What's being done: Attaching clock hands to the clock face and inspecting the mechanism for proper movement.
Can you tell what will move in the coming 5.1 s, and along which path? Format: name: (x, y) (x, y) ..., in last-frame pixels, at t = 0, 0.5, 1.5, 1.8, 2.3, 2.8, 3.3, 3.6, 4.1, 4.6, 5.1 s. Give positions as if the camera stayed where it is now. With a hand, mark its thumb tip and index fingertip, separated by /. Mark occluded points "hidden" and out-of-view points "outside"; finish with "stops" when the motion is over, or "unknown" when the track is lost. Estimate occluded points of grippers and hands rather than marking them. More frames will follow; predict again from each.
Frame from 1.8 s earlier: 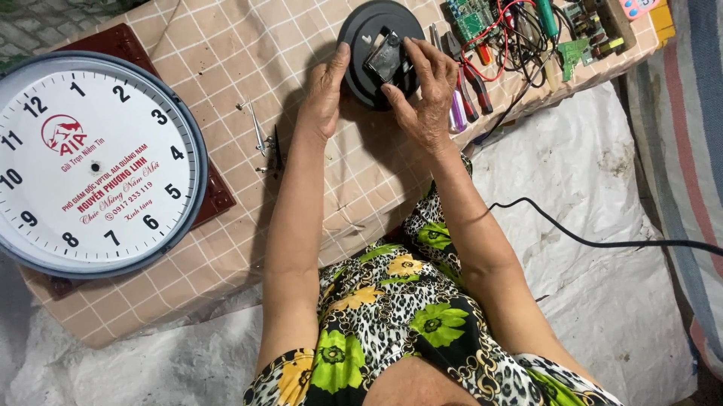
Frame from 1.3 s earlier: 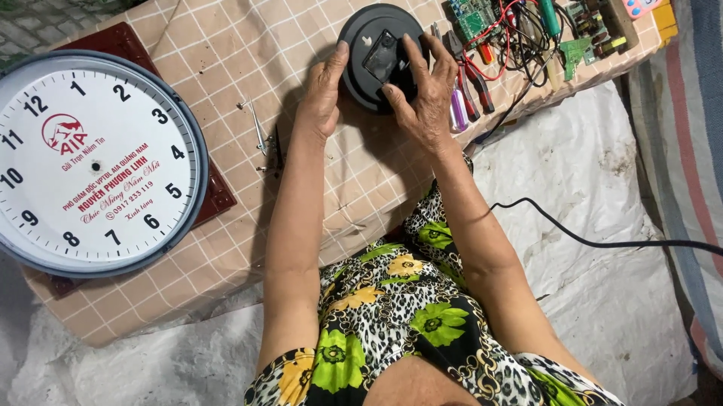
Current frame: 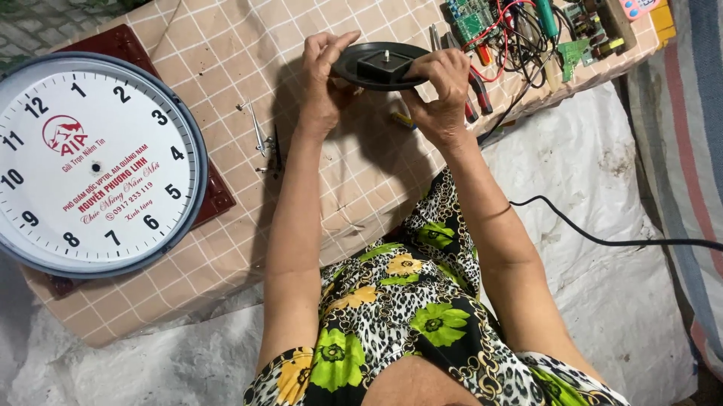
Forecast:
black round cover with clock movement: (383, 67) (376, 72) (356, 103) (351, 106) (357, 109) (378, 101) (380, 105) (379, 103) (361, 115) stops
white AIA clock face with blue rim: (95, 166) (95, 166) (95, 166) (95, 166) (95, 166) (95, 166) (95, 166) (95, 166) (95, 166) (111, 168) (115, 169)
left hand: (370, 85)/(359, 31) (366, 78)/(357, 34) (329, 83)/(340, 50) (327, 79)/(333, 57) (336, 78)/(344, 53) (362, 46)/(374, 48) (375, 137)/(333, 74) (371, 133)/(334, 71) (350, 133)/(321, 83) (87, 248)/(26, 270) (80, 260)/(67, 256)
right hand: (397, 77)/(404, 77) (388, 90)/(393, 93) (390, 79)/(397, 53) (400, 98)/(404, 72) (408, 112)/(412, 93) (364, 115)/(376, 88) (389, 120)/(395, 97) (385, 126)/(392, 101) (394, 122)/(408, 94) (393, 129)/(394, 106) (350, 155)/(344, 144)

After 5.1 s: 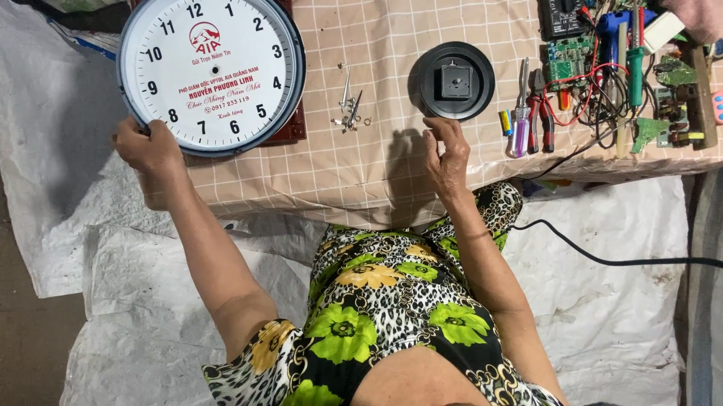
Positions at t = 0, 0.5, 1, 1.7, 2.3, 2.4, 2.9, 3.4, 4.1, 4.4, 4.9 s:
white AIA clock face with blue rim: (214, 68) (210, 65) (208, 64) (388, 62) (471, 75) (471, 76) (466, 75) (471, 74) (460, 72) stops
left hand: (152, 128)/(144, 120) (143, 120)/(128, 111) (137, 111)/(114, 98) (304, 68)/(289, 54) (405, 86)/(384, 70) (406, 87)/(385, 70) (405, 88)/(382, 75) (405, 95)/(384, 76) (404, 101)/(375, 76) (394, 109)/(383, 82) (400, 109)/(386, 84)
right hand: (425, 132)/(424, 120) (417, 134)/(419, 125) (421, 136)/(419, 125) (470, 119)/(477, 94) (524, 128)/(556, 107) (525, 127)/(556, 107) (523, 125)/(548, 103) (519, 126)/(534, 108) (518, 140)/(528, 121) (532, 138)/(541, 113) (492, 129)/(499, 117)

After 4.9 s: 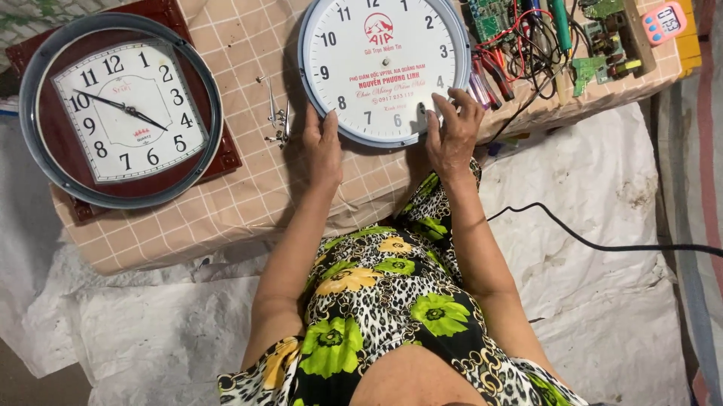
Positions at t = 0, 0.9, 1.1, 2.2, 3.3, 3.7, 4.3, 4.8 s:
small metal washer: (306, 128) (306, 128) (306, 128) (300, 107) (369, 69) (390, 57) (389, 60) (400, 59)
left hand: (335, 116)/(315, 96) (294, 131)/(292, 126) (296, 126)/(294, 121) (315, 104)/(308, 105) (377, 59)/(379, 66) (373, 56)/(380, 64) (379, 62)/(379, 63) (372, 68)/(387, 47)
right hand: (430, 109)/(432, 97) (422, 111)/(421, 102) (419, 114)/(418, 105) (421, 120)/(421, 113) (436, 128)/(437, 118) stops

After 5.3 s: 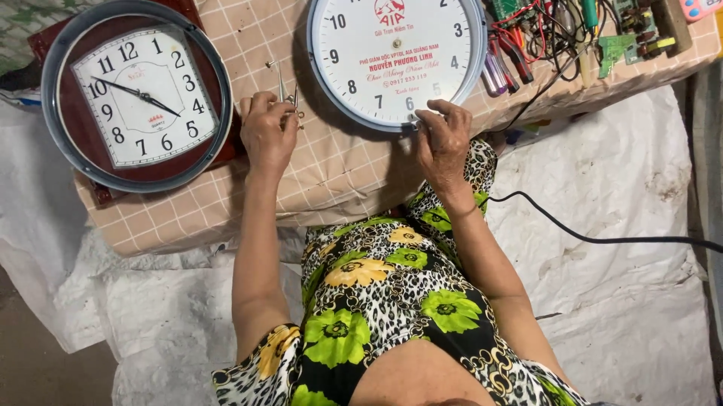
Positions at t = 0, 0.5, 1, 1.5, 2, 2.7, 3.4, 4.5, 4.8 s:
small metal nut: hidden (293, 108) (356, 57) (389, 40) (392, 45) (389, 46) (387, 47) (387, 49) hidden
left hand: (296, 117)/(292, 112) (300, 113)/(296, 111) (353, 57)/(354, 57) (384, 36)/(386, 39) (389, 43)/(391, 48) (387, 43)/(388, 45) (379, 44)/(385, 38) (384, 46)/(389, 45) (388, 44)/(383, 45)
right hand: (421, 118)/(414, 112) (414, 122)/(408, 117) (415, 126)/(415, 117) (423, 129)/(424, 121) stops

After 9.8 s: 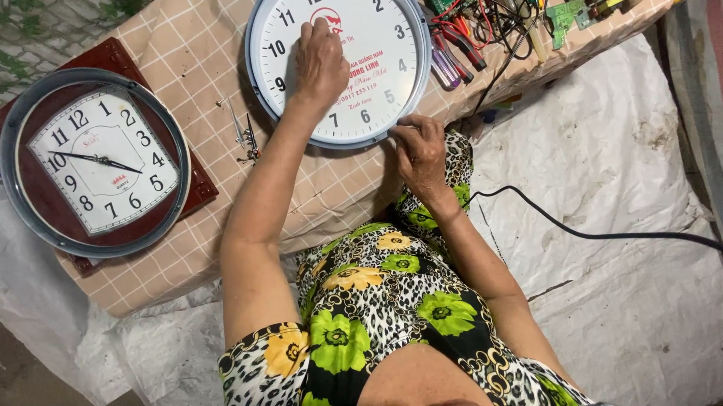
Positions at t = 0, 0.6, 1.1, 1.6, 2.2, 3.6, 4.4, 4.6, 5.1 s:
right hand: (392, 137)/(391, 130) (392, 134)/(392, 129) (394, 135)/(392, 130) (396, 135)/(392, 128) (393, 134)/(392, 128) (393, 135)/(390, 127) (384, 137)/(390, 128) (383, 137)/(391, 127) (383, 122)/(382, 115)

